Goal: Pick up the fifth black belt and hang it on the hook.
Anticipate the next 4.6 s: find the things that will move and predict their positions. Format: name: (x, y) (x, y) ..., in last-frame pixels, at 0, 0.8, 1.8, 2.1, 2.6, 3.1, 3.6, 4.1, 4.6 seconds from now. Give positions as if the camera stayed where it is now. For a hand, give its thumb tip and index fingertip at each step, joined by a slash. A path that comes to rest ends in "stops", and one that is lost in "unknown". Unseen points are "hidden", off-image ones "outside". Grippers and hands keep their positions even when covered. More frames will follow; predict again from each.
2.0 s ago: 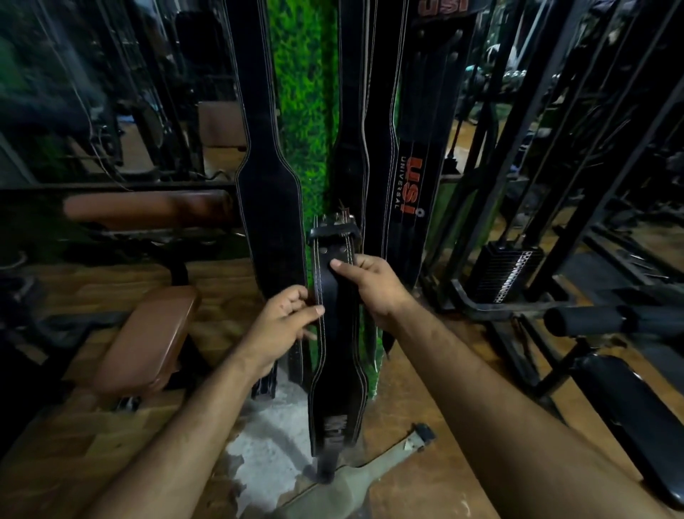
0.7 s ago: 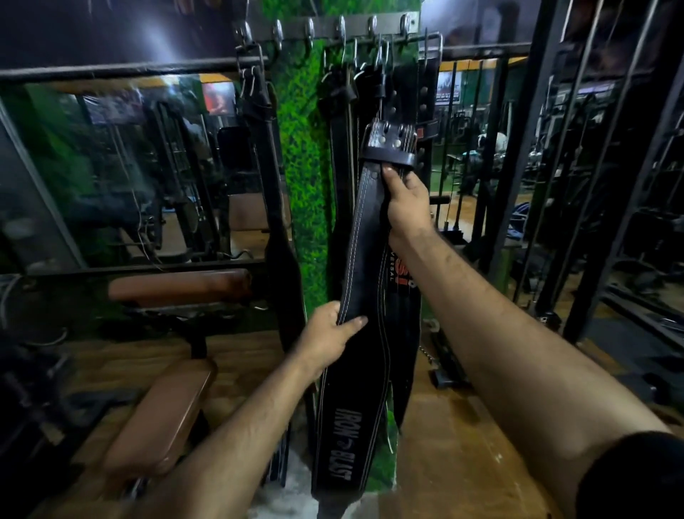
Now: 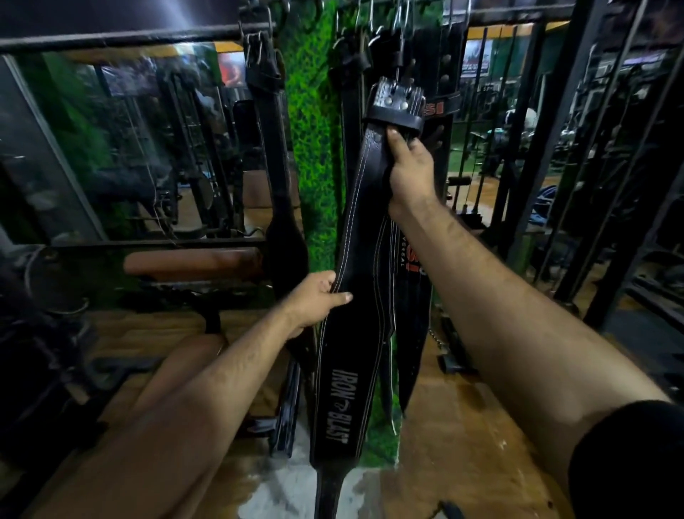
black Iron Blast weightlifting belt: (356, 316) (350, 332) (344, 331) (338, 333) (307, 307) (329, 256) (321, 225) (322, 230) (342, 253)
left hand: (359, 296)/(338, 291) (312, 172)/(322, 175) (311, 178)/(308, 183) (323, 202)/(333, 206) (285, 123)/(284, 119) (281, 50)/(292, 70) (294, 7)/(305, 37) (306, 39)/(315, 53) (330, 146)/(320, 156)
right hand: (386, 140)/(378, 141) (326, 288)/(330, 281) (354, 212)/(346, 233) (336, 166)/(333, 176) (301, 143)/(311, 150) (302, 54)/(310, 74) (316, 12)/(324, 39) (319, 38)/(336, 42) (324, 155)/(345, 179)

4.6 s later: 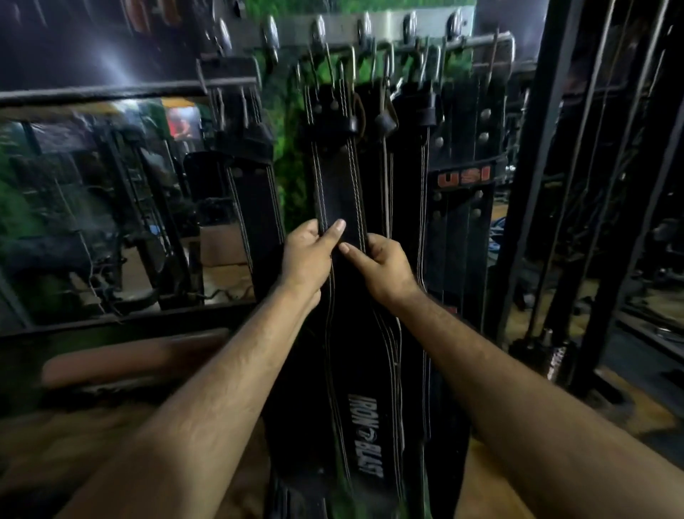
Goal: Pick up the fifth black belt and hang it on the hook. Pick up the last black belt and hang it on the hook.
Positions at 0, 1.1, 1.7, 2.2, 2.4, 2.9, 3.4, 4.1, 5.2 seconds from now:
black Iron Blast weightlifting belt: (361, 358) (371, 439) (365, 373) stops
left hand: (341, 226)/(331, 242) (364, 458)/(364, 454) outside outside outside outside outside outside (469, 483)/(460, 483)
right hand: (336, 241)/(363, 266) (364, 477)/(368, 461) outside outside outside outside outside outside (482, 471)/(493, 494)

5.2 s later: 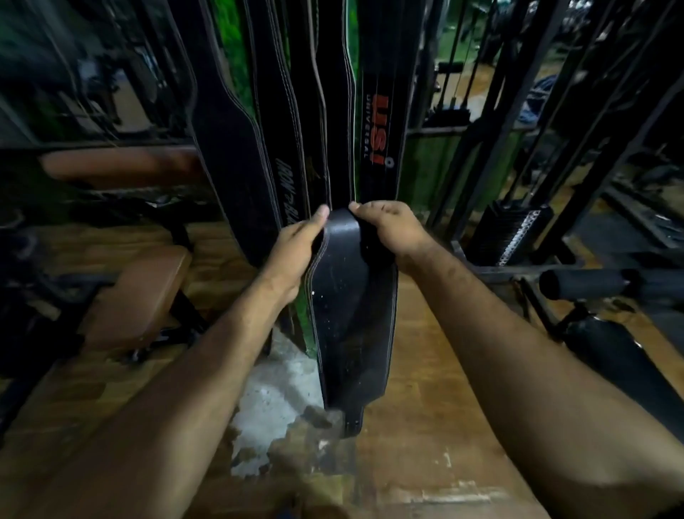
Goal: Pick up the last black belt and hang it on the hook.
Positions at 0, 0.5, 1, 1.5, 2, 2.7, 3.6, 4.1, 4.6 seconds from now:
plain black weightlifting belt with pale lining: (353, 305) (301, 283) (246, 306) (262, 292) (283, 231) (293, 211) (276, 208) (279, 217) (295, 222)
left hand: (331, 205)/(338, 222) (300, 192)/(307, 207) (271, 154)/(272, 165) (235, 77)/(241, 93) outside (304, 147)/(289, 162) (255, 57)/(254, 58) outside outside
right hand: (348, 205)/(355, 224) (309, 173)/(303, 187) (266, 154)/(284, 176) (263, 121)/(251, 108) outside outside outside (231, 41)/(245, 68) (227, 118)/(247, 109)

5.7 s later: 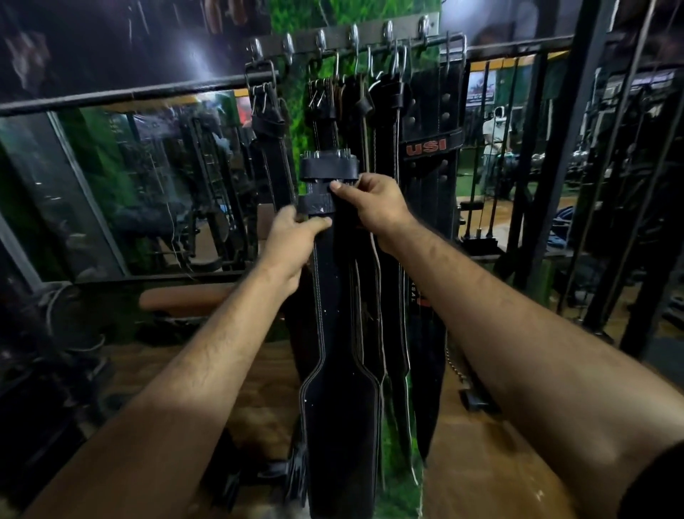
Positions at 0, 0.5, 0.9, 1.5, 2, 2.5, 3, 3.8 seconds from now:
plain black weightlifting belt with pale lining: (340, 375) (309, 344) (298, 316) (300, 270) (312, 256) (309, 268) (313, 284) (327, 311)
left hand: (327, 217)/(329, 208) (262, 146)/(276, 157) (267, 127)/(269, 138) (282, 66)/(282, 69) (284, 68)/(275, 67) (290, 117)/(297, 134) (309, 237)/(298, 249) (323, 347)/(319, 337)
right hand: (332, 188)/(346, 199) (290, 179)/(318, 167) (293, 163)/(298, 145) (290, 100)/(309, 78) (291, 91)/(302, 81) (300, 149)/(305, 157) (310, 245)/(331, 259) (333, 356)/(342, 348)

